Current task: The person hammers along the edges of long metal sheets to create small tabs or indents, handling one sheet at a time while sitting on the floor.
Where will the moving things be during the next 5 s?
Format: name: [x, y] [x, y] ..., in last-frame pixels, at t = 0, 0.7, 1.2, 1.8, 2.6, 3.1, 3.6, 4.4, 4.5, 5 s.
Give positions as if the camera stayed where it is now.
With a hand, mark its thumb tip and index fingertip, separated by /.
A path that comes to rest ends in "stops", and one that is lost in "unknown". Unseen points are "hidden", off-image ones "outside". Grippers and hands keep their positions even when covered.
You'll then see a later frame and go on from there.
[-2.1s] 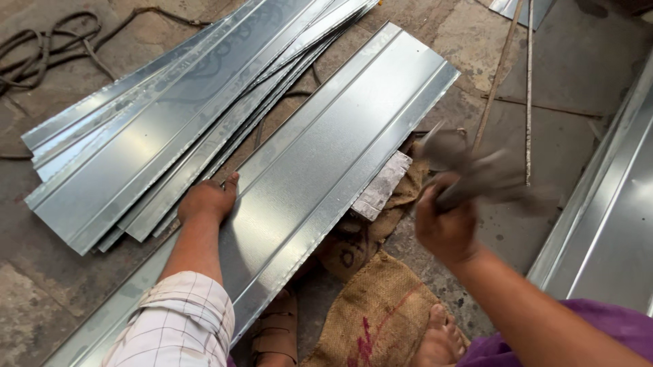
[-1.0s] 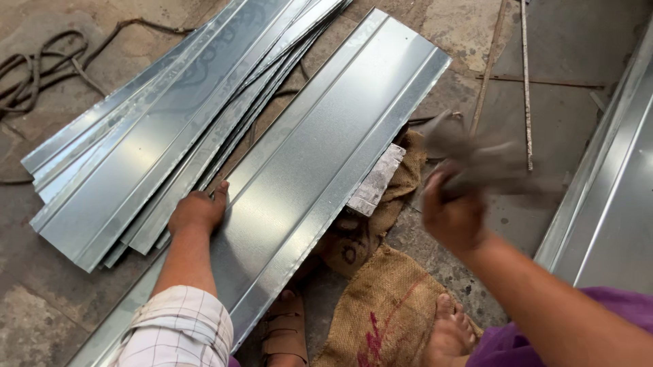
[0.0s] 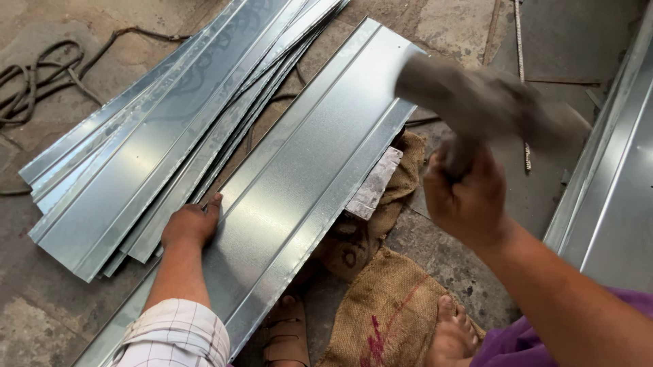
ball-peen hammer: [471, 120] [416, 175] [466, 176] [399, 177] [403, 150] [396, 159] [392, 173] [392, 183] [390, 183] [474, 110]
long galvanized metal sheet: [280, 196] [277, 199] [275, 203] [270, 199] [270, 200] [265, 207] [264, 211] [271, 208] [272, 208] [289, 189]
left hand: [219, 193]/[199, 212] [214, 197]/[195, 217] [211, 203]/[192, 227] [206, 205]/[189, 226] [205, 205]/[184, 226] [201, 214]/[182, 238] [199, 217]/[180, 240] [220, 213]/[201, 207] [239, 187]/[223, 181] [258, 151]/[237, 168]
right hand: [434, 166]/[435, 167] [417, 187]/[417, 189] [423, 184]/[423, 189] [414, 194]/[416, 185] [421, 186]/[419, 178] [411, 200]/[411, 198] [409, 204]/[407, 197] [414, 215]/[413, 191] [410, 216]/[411, 193] [458, 167]/[450, 170]

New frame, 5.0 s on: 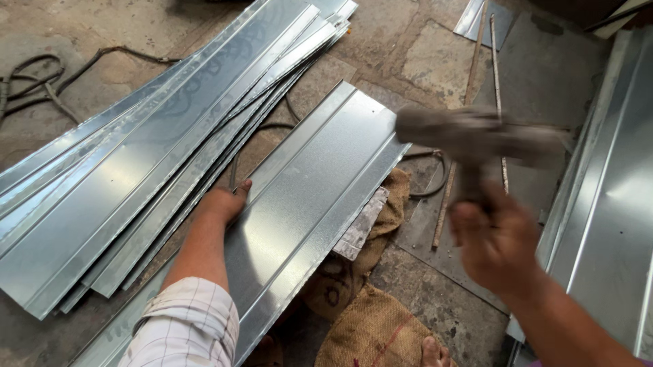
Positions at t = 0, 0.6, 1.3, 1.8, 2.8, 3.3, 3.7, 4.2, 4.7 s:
ball-peen hammer: [471, 158] [419, 179] [481, 226] [478, 217] [437, 165] [413, 179] [382, 225] [386, 225] [405, 219]
long galvanized metal sheet: [281, 219] [279, 220] [273, 231] [267, 238] [265, 241] stops
left hand: [250, 180]/[227, 196] [244, 185]/[217, 202] [238, 198]/[216, 213] [231, 206]/[208, 222] [229, 212]/[206, 229] [226, 213]/[203, 227] [222, 219]/[198, 233] stops
right hand: [457, 216]/[448, 215] [422, 213]/[425, 216] [441, 239]/[431, 227] [451, 246]/[439, 241] [433, 220]/[430, 230] [428, 215]/[430, 231] [395, 235]/[400, 250] [399, 240]/[406, 251] [410, 228]/[415, 238]

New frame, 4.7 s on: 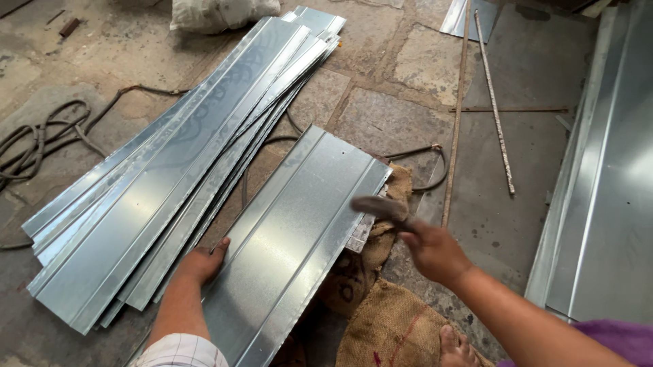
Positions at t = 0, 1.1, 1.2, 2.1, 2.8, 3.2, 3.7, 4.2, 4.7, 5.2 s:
ball-peen hammer: [396, 216] [401, 214] [386, 218] [455, 172] [392, 217] [447, 184] [442, 131] [415, 171] [404, 177] [394, 207]
long galvanized metal sheet: [269, 257] [265, 264] [265, 265] [264, 262] [262, 271] [259, 277] [268, 271] [268, 263] stops
left hand: [226, 238]/[206, 253] [222, 250]/[200, 263] [222, 251]/[200, 262] [218, 253]/[199, 268] [216, 265]/[194, 281] [212, 271]/[189, 289] [228, 246]/[212, 258] [235, 242]/[215, 253] [230, 247]/[208, 258] [231, 249]/[206, 257]
right hand: [400, 223]/[407, 234] [408, 220]/[403, 230] [398, 225]/[402, 240] [444, 199]/[430, 209] [408, 226]/[406, 236] [441, 214]/[420, 205] [446, 182]/[431, 205] [431, 198]/[427, 211] [420, 199]/[421, 223] [406, 225]/[411, 232]

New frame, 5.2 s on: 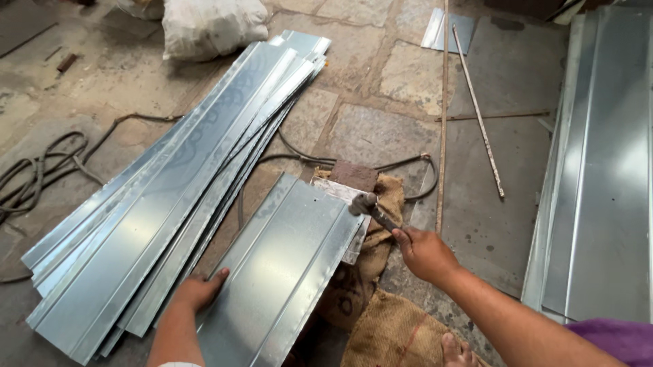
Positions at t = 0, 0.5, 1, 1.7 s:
ball-peen hammer: [380, 216] [395, 262] [402, 330] [402, 330]
long galvanized metal sheet: [260, 286] [254, 289] [218, 330] outside
left hand: [226, 273]/[201, 284] [212, 279]/[187, 278] [246, 321]/[222, 307] outside
right hand: [394, 233]/[401, 240] [394, 277]/[393, 267] [357, 285]/[346, 269] [418, 283]/[402, 248]

